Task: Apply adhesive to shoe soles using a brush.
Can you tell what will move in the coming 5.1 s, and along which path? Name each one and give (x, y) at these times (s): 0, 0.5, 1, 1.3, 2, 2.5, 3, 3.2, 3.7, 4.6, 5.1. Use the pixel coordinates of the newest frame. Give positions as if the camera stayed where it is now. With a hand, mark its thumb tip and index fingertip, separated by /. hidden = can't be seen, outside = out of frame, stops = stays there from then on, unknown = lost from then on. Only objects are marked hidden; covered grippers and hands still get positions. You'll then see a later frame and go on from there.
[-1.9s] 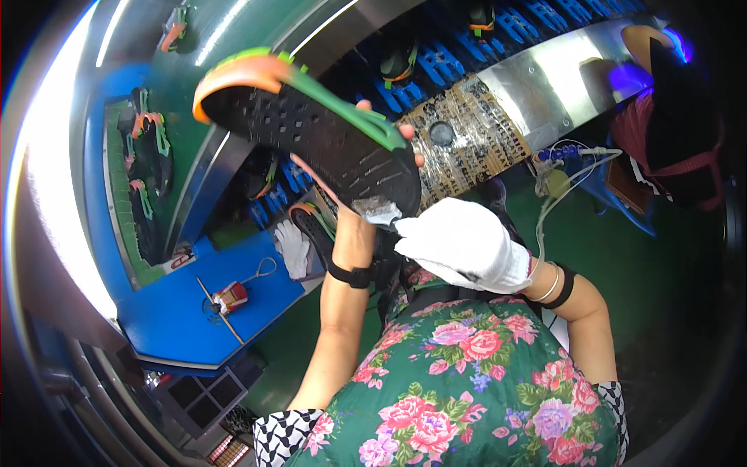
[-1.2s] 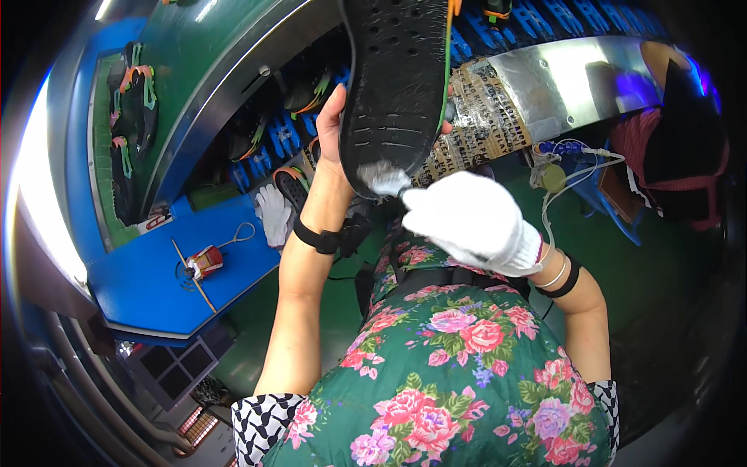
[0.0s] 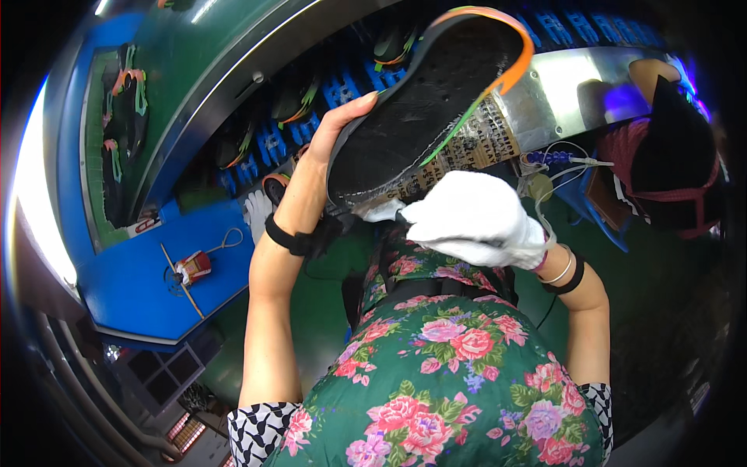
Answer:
glue brush with feed tube: (404, 215) (492, 73) (477, 176) (490, 167) (448, 170) (451, 171) (474, 170) (484, 172) (486, 149) (437, 153) (434, 114)
black sole with orange-green trim: (423, 111) (419, 126) (329, 118) (282, 136) (176, 48) (180, 44) (160, 65) stops
black sole with orange-green trim: hidden hidden hidden hidden hidden hidden hidden hidden (270, 9) (412, 165) (427, 161)
left hand: (366, 95)/(407, 100) (373, 118)/(432, 122) (275, 141)/(358, 111) (253, 162)/(309, 133) (151, 106)/(205, 54) (184, 68)/(131, 102) outside outside (260, 82)/(261, 85) (336, 149)/(424, 137) (361, 156)/(437, 133)
right hand: (429, 236)/(416, 228) (490, 99)/(488, 83) (504, 199)/(513, 187) (509, 178)/(507, 161) (462, 175)/(459, 162) (461, 175)/(459, 163) (484, 177)/(482, 164) (492, 178)/(489, 167) (501, 159)/(496, 145) (456, 175)/(459, 150) (441, 176)/(427, 148)

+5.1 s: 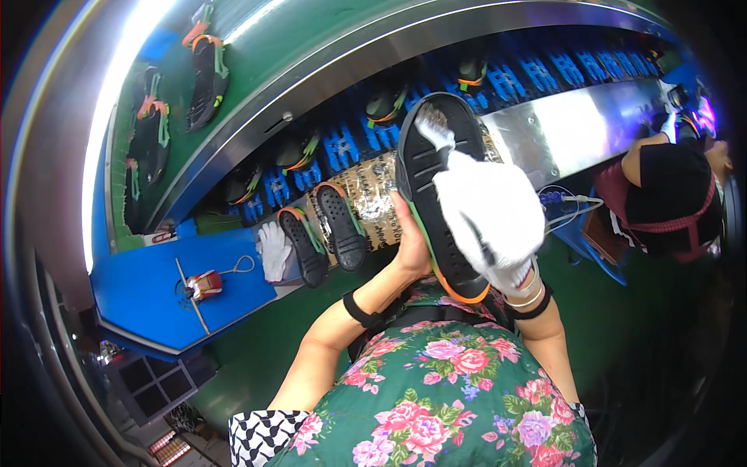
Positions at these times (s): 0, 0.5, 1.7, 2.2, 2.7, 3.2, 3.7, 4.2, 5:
glue brush with feed tube: (451, 156) (417, 196) (424, 228) (435, 215) (432, 226) (432, 223) (440, 217) (443, 223) (429, 236)
black sole with orange-green trim: (441, 196) (417, 180) (398, 157) (378, 146) (379, 139) (377, 131) (373, 125) stops
left hand: (385, 191)/(447, 175) (363, 192)/(424, 174) (335, 176)/(433, 162) (317, 166)/(412, 141) (301, 172)/(409, 141) (314, 159)/(405, 135) (330, 143)/(405, 130) (329, 143)/(412, 135) (323, 145)/(415, 124)
right hand: (454, 206)/(446, 182) (445, 229)/(439, 206) (438, 257)/(434, 246) (446, 246)/(442, 232) (448, 247)/(451, 234) (448, 249)/(449, 240) (454, 234)/(455, 224) (458, 240)/(460, 225) (448, 268)/(447, 252)

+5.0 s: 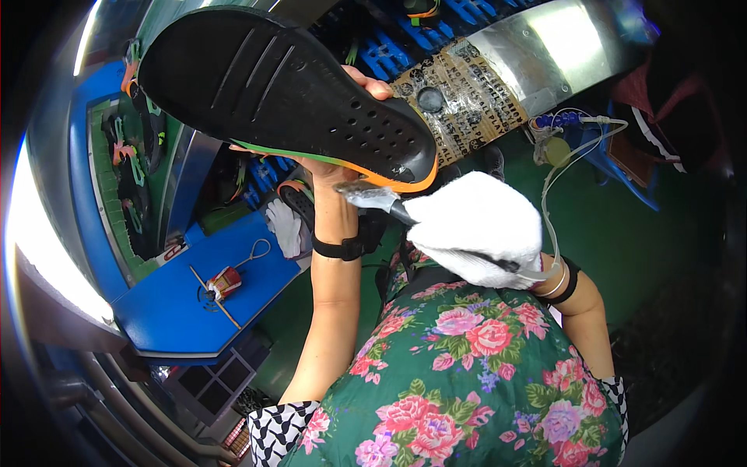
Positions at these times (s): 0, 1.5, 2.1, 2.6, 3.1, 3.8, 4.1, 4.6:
glue brush with feed tube: (400, 210) (451, 174) (416, 206) (413, 198) (418, 213) (442, 159) (440, 150) (401, 110)
black sole with orange-green trim: (286, 99) (289, 94) (372, 79) (436, 101) (432, 120) (414, 140) (410, 124) (415, 133)
left hand: (253, 139)/(354, 75) (273, 107)/(351, 73) (272, 86)/(407, 57) (358, 57)/(445, 86) (388, 66)/(440, 98) (370, 143)/(395, 126) (352, 145)/(419, 119) (373, 148)/(438, 123)
right hand: (433, 242)/(421, 231) (472, 201)/(474, 193) (438, 231)/(428, 222) (437, 238)/(416, 229) (437, 230)/(425, 221) (459, 183)/(454, 169) (460, 176)/(459, 166) (430, 168)/(397, 141)

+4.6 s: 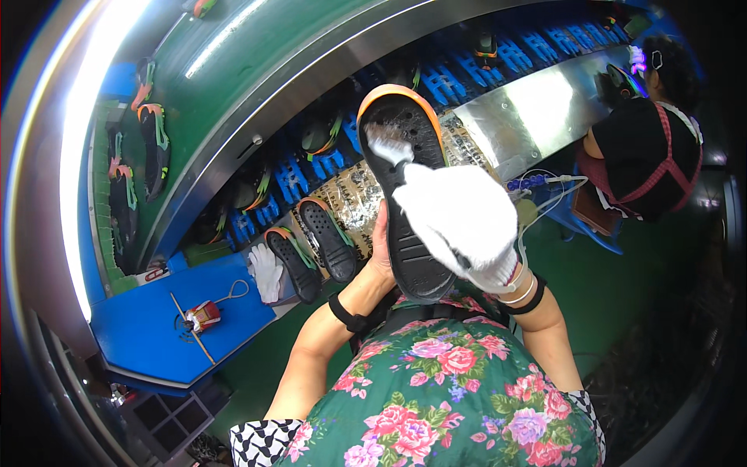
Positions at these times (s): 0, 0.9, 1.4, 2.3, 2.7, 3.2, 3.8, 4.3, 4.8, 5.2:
glue brush with feed tube: (409, 170) (384, 191) (378, 221) (394, 226) (394, 233) (390, 253) (393, 251) (448, 148) (432, 146) (474, 223)
black sole with orange-green trim: (406, 193) (354, 154) (330, 150) (329, 153) (345, 152) (396, 153) (414, 173) (403, 187) (389, 184) (322, 185)
left hand: (370, 202)/(425, 185) (327, 174)/(401, 144) (313, 167)/(366, 122) (287, 178)/(368, 124) (291, 170)/(383, 130) (330, 154)/(389, 148) (360, 158)/(395, 163) (361, 177)/(415, 181) (344, 182)/(399, 181) (287, 201)/(340, 186)
right hand: (424, 218)/(406, 194) (400, 231)/(389, 213) (401, 247)/(393, 234) (405, 266)/(403, 257) (413, 254)/(410, 246) (409, 277)/(396, 270) (415, 276)/(399, 269) (461, 161)/(459, 147) (424, 192)/(420, 181) (493, 234)/(497, 219)

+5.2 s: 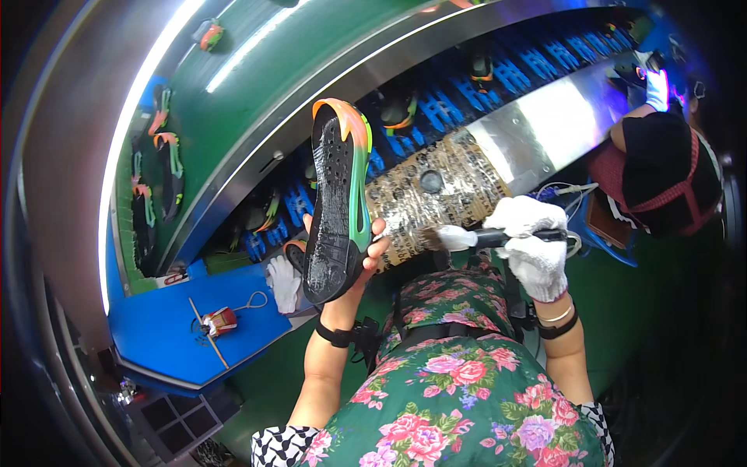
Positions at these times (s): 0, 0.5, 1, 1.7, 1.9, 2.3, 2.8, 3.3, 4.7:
glue brush with feed tube: (486, 238) (472, 225) (446, 225) (485, 217) (495, 207) (442, 213) (411, 186) (410, 186) (391, 253)
black sole with orange-green trim: (338, 201) (255, 196) (206, 117) stops
black sole with orange-green trim: hidden outside outside (341, 14) (325, 138) (388, 204) (403, 222) (409, 227) (369, 192)
left hand: (306, 215)/(356, 201) (227, 235)/(270, 186) (258, 115)/(289, 88) (312, 56)/(315, 59) (347, 179)/(309, 151) (396, 244)/(412, 208) (353, 221)/(404, 193) (361, 228)/(418, 199) (331, 216)/(416, 209)
right hand: (504, 249)/(508, 234) (487, 227)/(482, 216) (458, 227)/(455, 216) (497, 221)/(493, 210) (514, 212)/(507, 197) (464, 226)/(461, 205) (432, 215)/(427, 203) (425, 242)/(415, 219) (411, 277)/(401, 269)

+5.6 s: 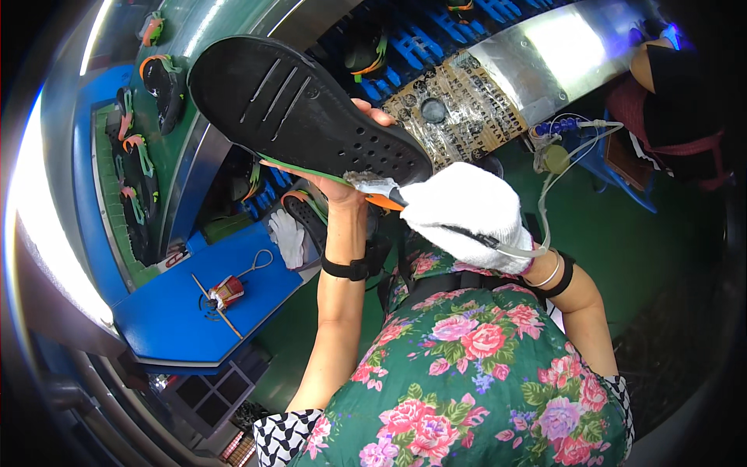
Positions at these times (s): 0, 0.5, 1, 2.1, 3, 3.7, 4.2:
glue brush with feed tube: (399, 195) (414, 186) (419, 190) (409, 206) (445, 188) (435, 229) (422, 204)
black sole with orange-green trim: (306, 119) (299, 121) (295, 119) (305, 105) (300, 113) (388, 106) (425, 102)
left hand: (267, 172)/(356, 103) (268, 165)/(353, 104) (267, 162)/(347, 101) (261, 149)/(362, 82) (281, 143)/(362, 96) (298, 99)/(416, 85) (335, 78)/(437, 87)
right hand: (423, 220)/(417, 209) (433, 209)/(428, 199) (439, 210)/(435, 198) (436, 235)/(434, 229) (463, 216)/(460, 197) (459, 236)/(451, 223) (442, 227)/(432, 224)

